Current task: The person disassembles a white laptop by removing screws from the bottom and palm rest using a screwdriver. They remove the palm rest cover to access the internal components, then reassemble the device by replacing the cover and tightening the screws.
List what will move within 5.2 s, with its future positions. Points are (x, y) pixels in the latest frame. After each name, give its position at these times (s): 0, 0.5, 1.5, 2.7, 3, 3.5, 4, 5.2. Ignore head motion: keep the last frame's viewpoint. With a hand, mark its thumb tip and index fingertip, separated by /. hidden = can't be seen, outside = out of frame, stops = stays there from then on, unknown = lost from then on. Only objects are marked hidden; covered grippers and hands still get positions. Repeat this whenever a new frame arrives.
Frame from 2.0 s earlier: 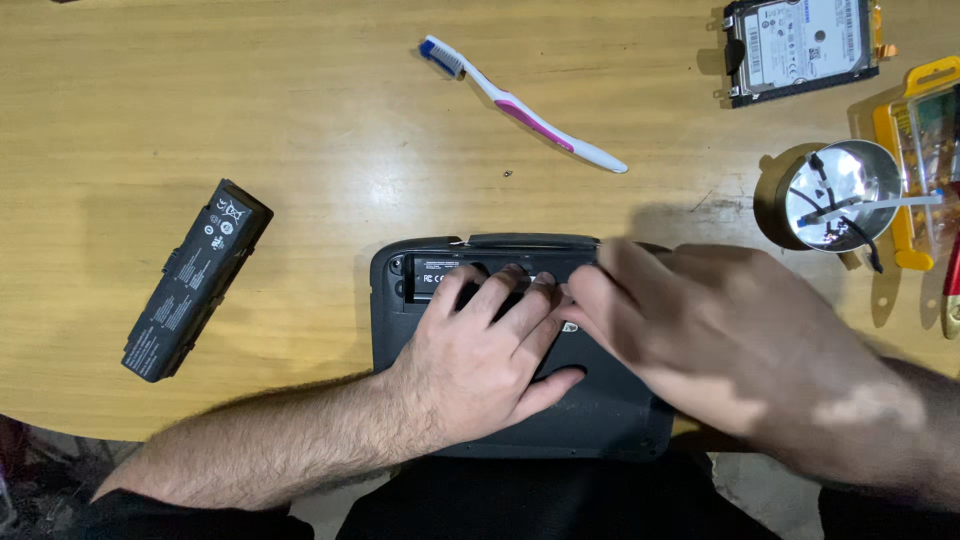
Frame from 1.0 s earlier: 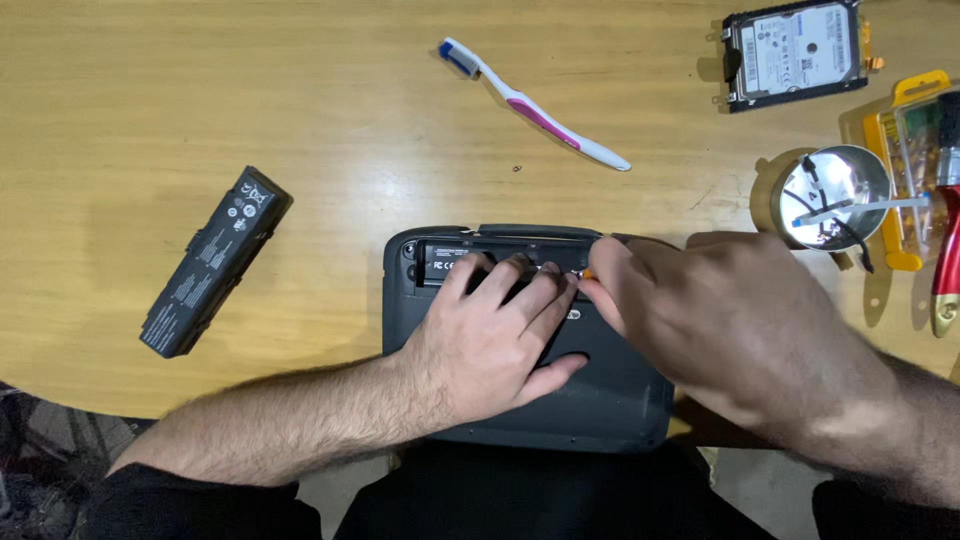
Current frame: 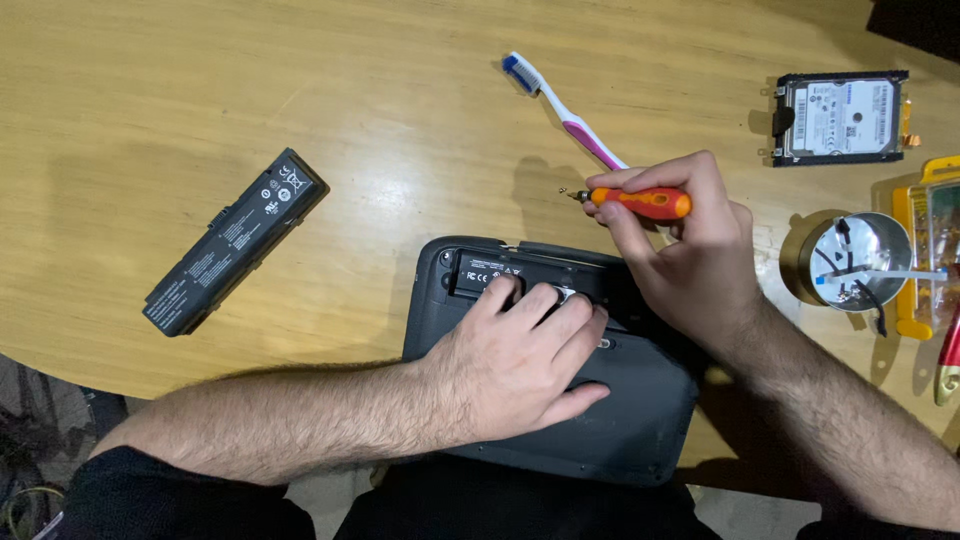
orange and red screwdriver: (638, 201) (652, 200) (665, 200) (519, 226) (524, 227) (525, 225) (533, 220) hidden
tiny metal screw: (562, 191) (574, 192) (566, 222) hidden hidden hidden hidden hidden
left hand: (606, 389)/(594, 312) (496, 201)/(495, 212) (464, 211)/(487, 210) (451, 271)/(469, 240) (437, 291)/(443, 238) (428, 313)/(453, 278) (471, 342)/(457, 275) (473, 359)/(465, 283)
right hand: (594, 203)/(638, 183) (619, 200)/(654, 183) (638, 205)/(665, 182) (492, 248)/(518, 210) (498, 248)/(522, 211) (497, 250)/(520, 209) (508, 245)/(537, 198) (467, 305)/(512, 293)

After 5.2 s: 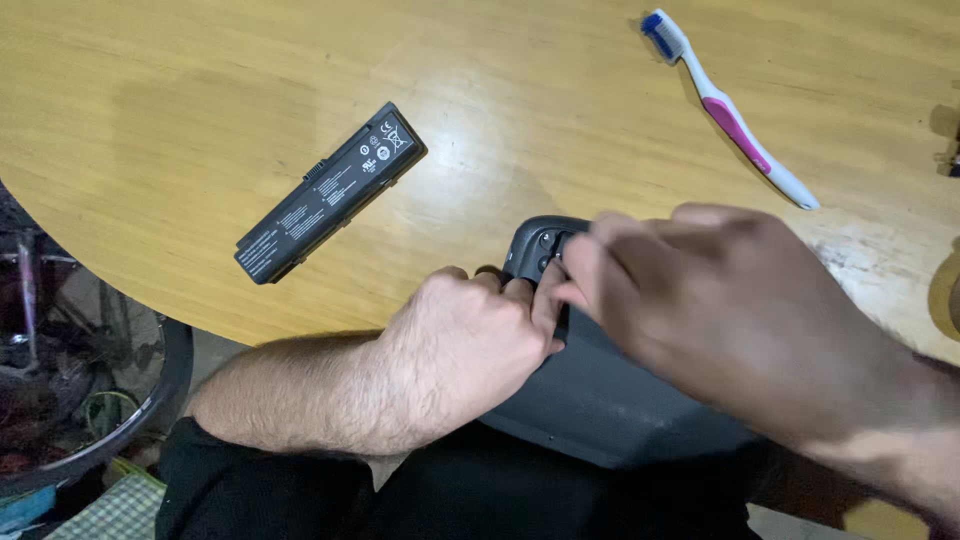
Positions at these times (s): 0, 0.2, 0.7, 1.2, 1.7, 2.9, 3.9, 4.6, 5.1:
left hand: (551, 344)/(555, 265) (557, 339)/(531, 308) (560, 342)/(531, 302) (554, 353)/(537, 289) (554, 347)/(529, 308) (552, 349)/(544, 273) stops
right hand: (567, 292)/(623, 286) (631, 247)/(641, 291) (548, 302)/(659, 285) (622, 260)/(642, 290) (567, 291)/(651, 279) (593, 292)/(654, 272) (635, 252)/(649, 272) (628, 240)/(625, 282) (610, 271)/(602, 268)

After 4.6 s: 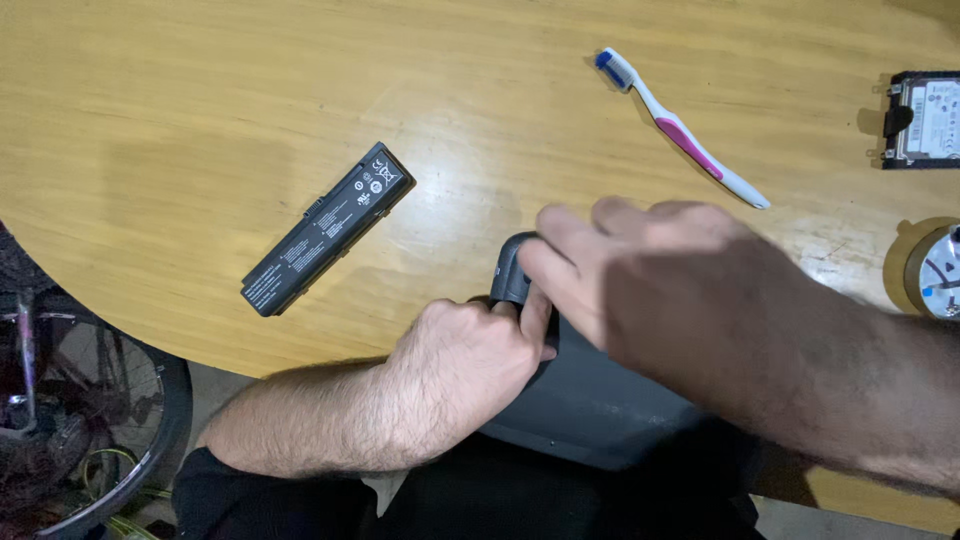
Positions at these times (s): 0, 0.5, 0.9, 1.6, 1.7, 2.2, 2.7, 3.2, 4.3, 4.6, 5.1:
orange and red screwdriver: hidden hidden (877, 254) (775, 244) (779, 242) (777, 243) outside outside (949, 331) (826, 294) (836, 296)
black laptop battery: (327, 229) (327, 229) (327, 229) (327, 229) (327, 229) (327, 229) (327, 229) (327, 229) (327, 229) (327, 229) (335, 210)
left hand: (550, 357)/(532, 289) (551, 355)/(532, 282) (548, 355)/(541, 257) (617, 271)/(624, 229) (607, 255)/(621, 222) (582, 206)/(605, 196) (596, 207)/(607, 208) (588, 204)/(594, 209) (596, 203)/(606, 206) (519, 251)/(516, 223) (327, 258)/(268, 224)
right hand: (603, 238)/(604, 276) (592, 269)/(584, 267) (800, 244)/(821, 233) (750, 253)/(759, 224) (753, 250)/(761, 225) (762, 250)/(769, 230) outside outside (870, 344)/(953, 273) (822, 344)/(827, 275) (789, 326)/(806, 274)

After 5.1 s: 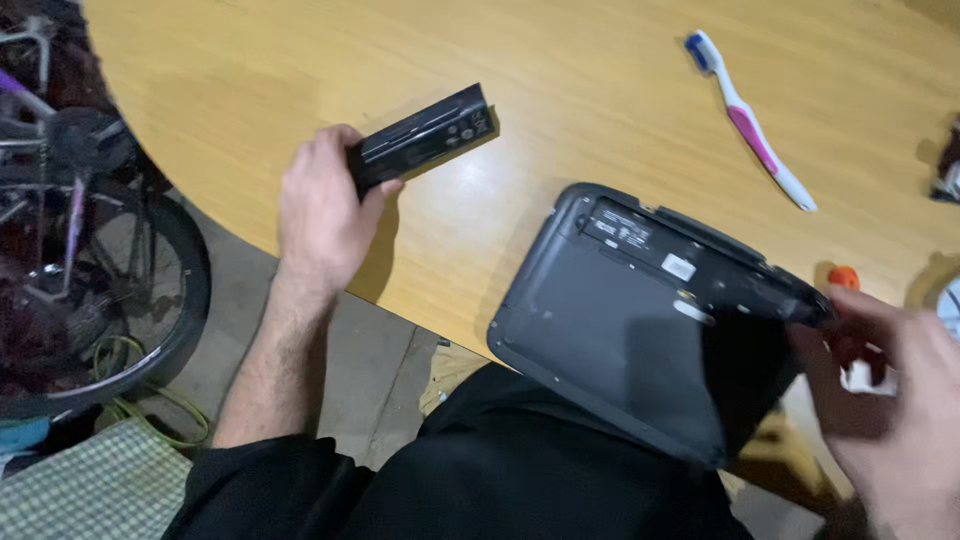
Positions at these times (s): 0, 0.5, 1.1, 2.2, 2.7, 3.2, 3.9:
black laptop battery: (413, 143) (656, 311) (665, 327) (697, 265) stops
left hand: (396, 184)/(354, 140) (607, 263)/(594, 276) (594, 324)/(572, 259) (617, 257)/(604, 218) (619, 259)/(597, 213) (596, 243)/(582, 236) (625, 318)/(634, 277)
right hand: (803, 329)/(831, 283) (711, 375)/(743, 330) (732, 388)/(768, 374) (777, 335)/(781, 334) (778, 333)/(783, 346) (782, 328)/(781, 343) (718, 354)/(734, 327)

